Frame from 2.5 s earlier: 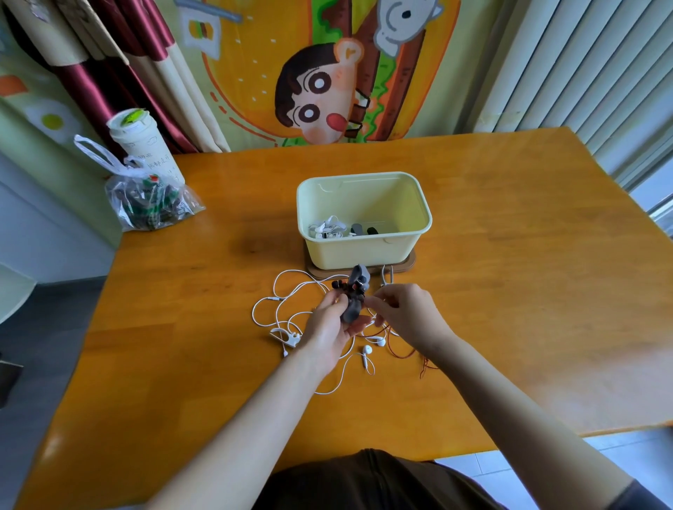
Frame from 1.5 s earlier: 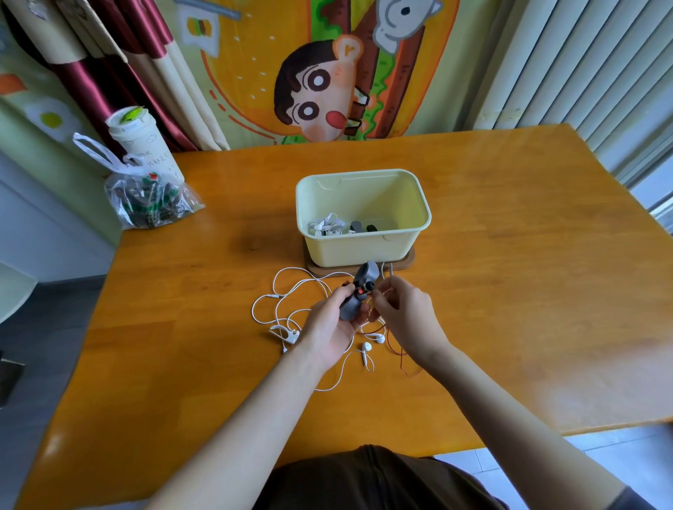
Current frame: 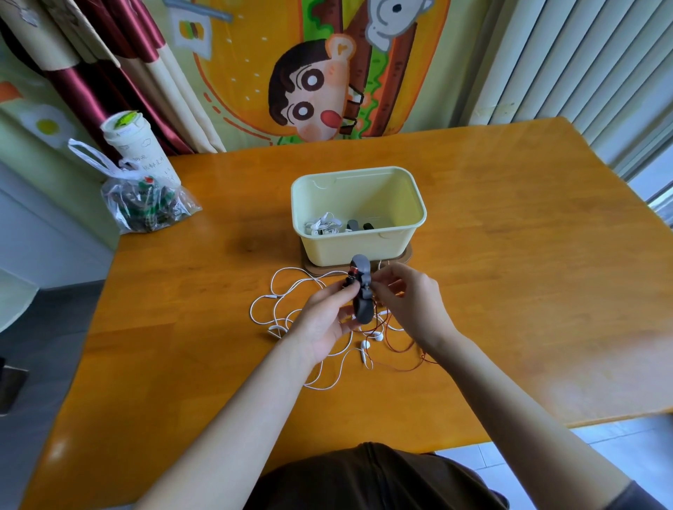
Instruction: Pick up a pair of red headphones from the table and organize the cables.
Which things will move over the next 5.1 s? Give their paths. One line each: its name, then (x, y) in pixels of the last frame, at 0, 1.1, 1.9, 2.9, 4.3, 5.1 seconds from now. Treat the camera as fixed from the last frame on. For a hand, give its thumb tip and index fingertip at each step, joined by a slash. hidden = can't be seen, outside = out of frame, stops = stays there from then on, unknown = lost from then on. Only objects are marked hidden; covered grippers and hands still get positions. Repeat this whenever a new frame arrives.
red earphones with gray cable winder: (362, 289) (345, 293) (358, 285) (363, 301) (353, 275) (349, 280)
left hand: (361, 284)/(366, 278) (350, 274)/(352, 278) (357, 275)/(364, 267) (361, 290)/(372, 283) (346, 271)/(352, 267) (342, 278)/(342, 274)
right hand: (373, 283)/(371, 282) (345, 307)/(347, 279) (367, 281)/(370, 284) (387, 262)/(385, 264) (366, 292)/(363, 304) (360, 291)/(354, 296)

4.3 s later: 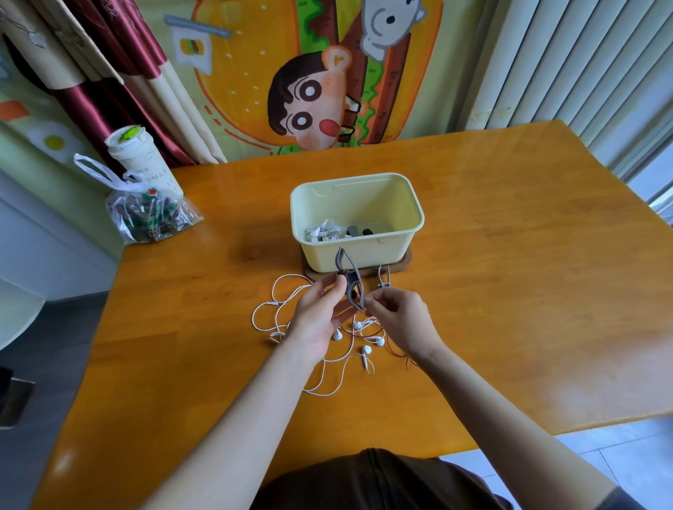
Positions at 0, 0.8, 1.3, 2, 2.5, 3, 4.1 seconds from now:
red earphones with gray cable winder: (351, 280) (348, 286) (366, 310) (353, 271) (351, 271) (360, 289) (376, 287)
left hand: (344, 277)/(350, 272) (342, 283)/(341, 279) (359, 306)/(364, 297) (349, 272)/(351, 267) (343, 271)/(346, 267) (355, 288)/(349, 278) (371, 287)/(375, 271)
right hand: (365, 297)/(363, 309) (358, 296)/(353, 301) (378, 277)/(381, 279) (370, 290)/(366, 299) (367, 299)/(363, 301) (372, 297)/(369, 301) (387, 287)/(388, 305)

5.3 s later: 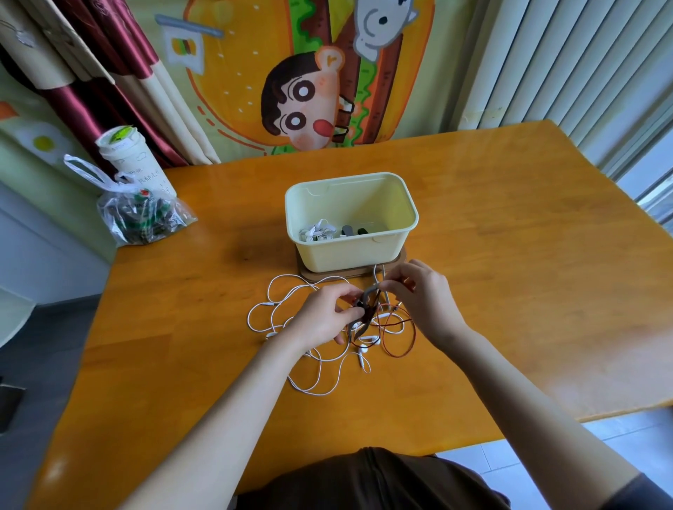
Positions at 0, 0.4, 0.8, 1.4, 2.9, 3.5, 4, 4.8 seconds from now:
red earphones with gray cable winder: (367, 311) (376, 312) (359, 284) (347, 279) (347, 267) (343, 278) (345, 283) (366, 332)
left hand: (361, 307)/(367, 294) (372, 308)/(382, 299) (356, 285)/(361, 272) (343, 280)/(350, 271) (343, 269)/(346, 259) (336, 276)/(337, 271) (341, 284)/(334, 272) (363, 328)/(375, 312)
right hand: (381, 281)/(384, 285) (385, 269)/(385, 279) (373, 290)/(371, 303) (371, 303)/(368, 298) (372, 289)/(358, 277) (367, 297)/(356, 295) (358, 299)/(363, 316) (379, 313)/(380, 306)

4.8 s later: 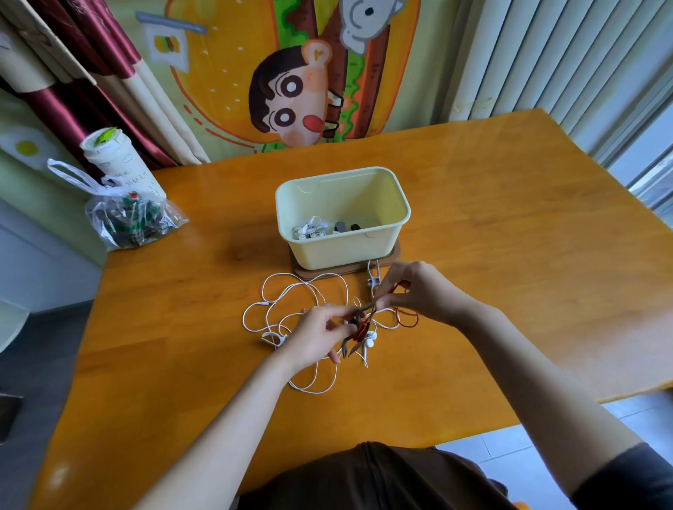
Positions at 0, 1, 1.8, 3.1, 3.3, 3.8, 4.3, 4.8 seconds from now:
red earphones with gray cable winder: (361, 328) (349, 281) (348, 291) (339, 267) (336, 270) (357, 311) (357, 310) (367, 307)
left hand: (358, 324)/(369, 308) (346, 282)/(351, 273) (344, 291)/(340, 269) (337, 270)/(340, 261) (331, 272)/(328, 259) (348, 305)/(354, 285) (352, 307)/(357, 296) (362, 311)/(373, 302)
right hand: (373, 309)/(374, 302) (363, 287)/(361, 300) (365, 287)/(368, 296) (362, 292)/(356, 296) (359, 297)/(354, 305) (380, 285)/(381, 281) (377, 275)/(378, 278) (386, 277)/(387, 275)

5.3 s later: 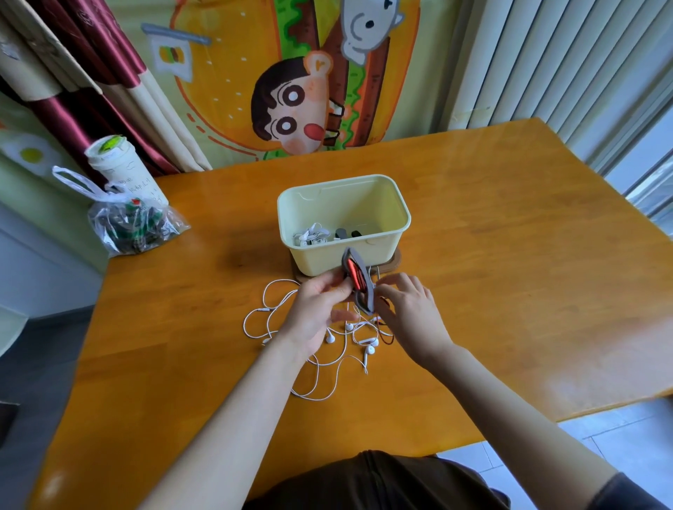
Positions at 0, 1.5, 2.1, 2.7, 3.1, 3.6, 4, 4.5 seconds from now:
red earphones with gray cable winder: (357, 279) (337, 258) (315, 247) (335, 255) (331, 257) (325, 263) (351, 288) (369, 304)
left hand: (354, 280)/(361, 266) (332, 262)/(337, 243) (313, 254)/(315, 234) (331, 259)/(332, 240) (325, 259)/(321, 243) (319, 264)/(312, 253) (342, 290)/(344, 267) (365, 304)/(377, 292)
right hand: (372, 300)/(373, 293) (365, 291)/(351, 273) (389, 271)/(387, 275) (354, 307)/(339, 274) (352, 287)/(345, 296) (356, 291)/(348, 301) (372, 269)/(370, 267) (386, 267)/(387, 266)

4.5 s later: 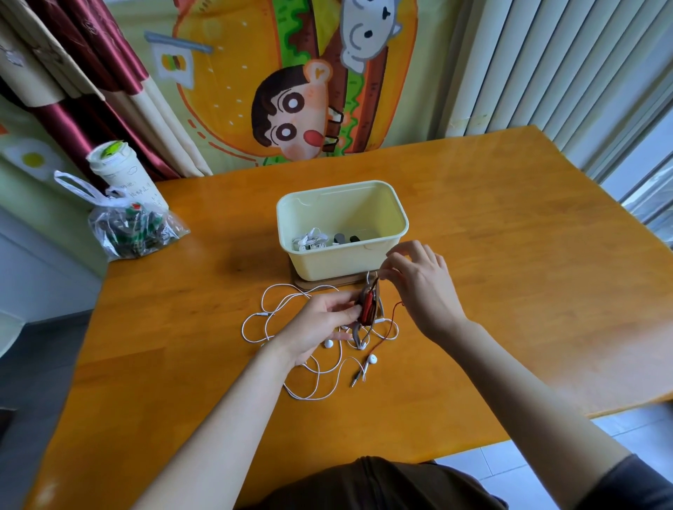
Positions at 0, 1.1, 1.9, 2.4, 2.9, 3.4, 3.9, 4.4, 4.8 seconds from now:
red earphones with gray cable winder: (367, 308) (339, 278) (369, 303) (333, 265) (346, 288) (366, 318) (368, 306) (375, 316) (378, 319)
left hand: (362, 308)/(375, 296) (330, 277)/(326, 260) (366, 300)/(378, 282) (330, 271)/(334, 257) (337, 289)/(336, 268) (362, 318)/(376, 310) (365, 306)/(378, 306) (371, 312)/(383, 310) (376, 314)/(386, 314)
right hand: (383, 271)/(384, 270) (356, 297)/(355, 311) (388, 263)/(383, 267) (360, 301)/(355, 315) (365, 291)/(363, 305) (378, 283)/(380, 289) (383, 274)/(381, 282) (387, 275)/(385, 287) (387, 278)/(386, 290)

